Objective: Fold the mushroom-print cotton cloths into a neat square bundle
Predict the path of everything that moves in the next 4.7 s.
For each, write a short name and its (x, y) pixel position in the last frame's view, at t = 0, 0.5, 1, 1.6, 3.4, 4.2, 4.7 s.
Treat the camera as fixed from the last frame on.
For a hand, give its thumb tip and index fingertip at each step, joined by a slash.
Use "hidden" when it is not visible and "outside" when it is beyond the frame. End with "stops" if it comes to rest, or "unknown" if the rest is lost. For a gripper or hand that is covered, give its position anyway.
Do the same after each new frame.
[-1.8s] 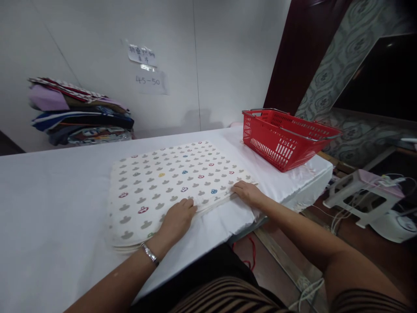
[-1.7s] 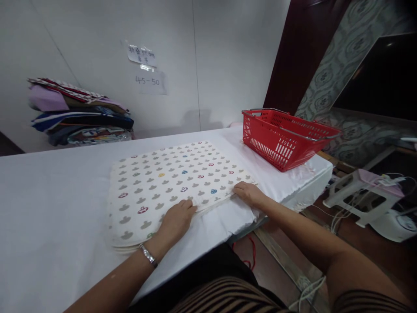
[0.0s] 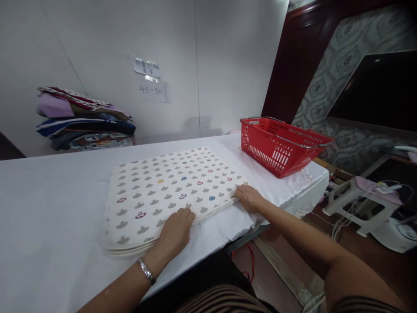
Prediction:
left hand: (184, 222)/(192, 222) (181, 225)/(192, 223) (180, 225)/(193, 222) (179, 228)/(193, 224) (169, 231)/(178, 222) (138, 188)/(132, 180) (148, 167)/(143, 162)
right hand: (240, 196)/(237, 198) (248, 194)/(244, 195) (252, 195)/(246, 194) (255, 195)/(249, 193) (222, 182)/(223, 175) (208, 167)/(210, 160) (186, 159)/(189, 154)

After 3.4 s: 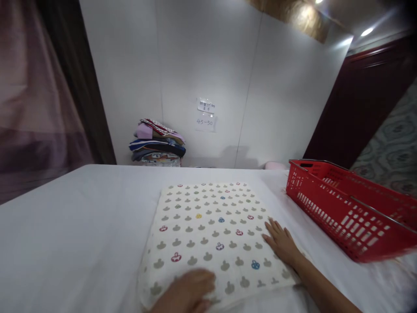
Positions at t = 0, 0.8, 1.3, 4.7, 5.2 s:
mushroom-print cotton cloth: (212, 230) (212, 230) (212, 230) (228, 224) (228, 227)
left hand: (205, 299)/(215, 286) (181, 216)/(178, 205) (192, 194)/(189, 187) (159, 270)/(159, 279) (156, 272)/(155, 281)
right hand: (266, 237)/(266, 224) (248, 208)/(251, 200) (226, 193)/(229, 187) (284, 240)/(283, 232) (164, 298)/(163, 290)

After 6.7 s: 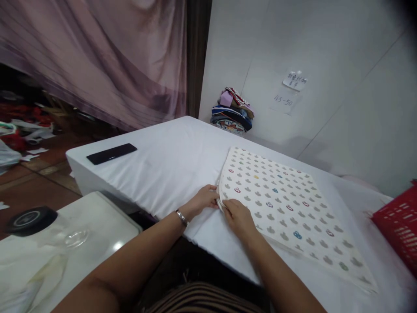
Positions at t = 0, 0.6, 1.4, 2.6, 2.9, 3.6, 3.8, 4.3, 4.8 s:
left hand: (224, 197)/(220, 190) (223, 201)/(221, 193) (223, 200)/(219, 200) (222, 202)/(220, 204) (222, 202)/(220, 204) (223, 204)/(220, 201) (222, 203)/(219, 201) (222, 203)/(219, 202) (221, 209)/(219, 203)

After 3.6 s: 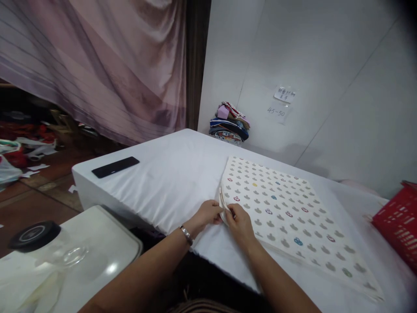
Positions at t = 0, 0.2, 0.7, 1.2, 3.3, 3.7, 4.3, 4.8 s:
mushroom-print cotton cloth: (277, 206) (277, 206) (277, 206) (277, 207) (267, 193) (270, 195) stops
left hand: (224, 212)/(221, 210) (223, 212)/(220, 210) (223, 211)/(221, 210) (222, 217)/(220, 211) (220, 216)/(226, 223) (265, 228)/(264, 231) (265, 227)/(263, 231) (268, 230)/(267, 234)
right hand: (229, 211)/(226, 211) (229, 211)/(226, 211) (226, 215)/(223, 212) (227, 218)/(221, 212) (372, 280)/(374, 286) (321, 256)/(316, 257) (314, 249)/(309, 250) (317, 251)/(312, 248)

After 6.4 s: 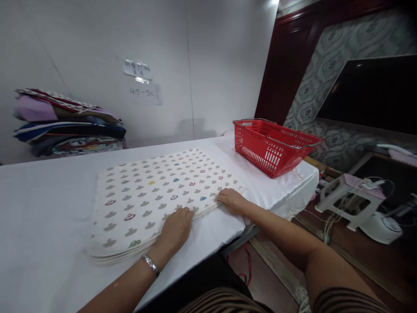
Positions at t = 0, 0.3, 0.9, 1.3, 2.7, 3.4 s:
mushroom-print cotton cloth: (166, 189) (165, 188) (165, 187) (165, 189) (166, 191) (174, 194)
left hand: (185, 220)/(192, 219) (185, 221)/(191, 216) (186, 221)/(192, 217) (185, 221)/(191, 218) (188, 224)/(194, 223) (189, 232)/(191, 231)
right hand: (225, 201)/(218, 202) (231, 196)/(224, 194) (243, 191)/(245, 192) (244, 190)/(246, 190) (249, 189)/(247, 187) (222, 211)/(217, 210)

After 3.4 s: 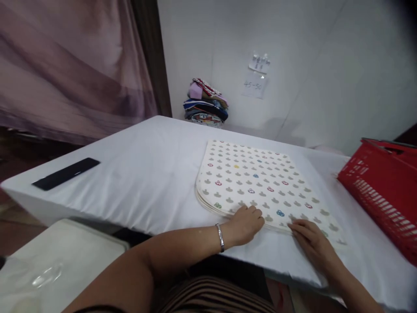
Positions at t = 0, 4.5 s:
left hand: (256, 224)/(258, 225) (205, 207)/(212, 204)
right hand: (295, 233)/(287, 227) (333, 238)/(320, 229)

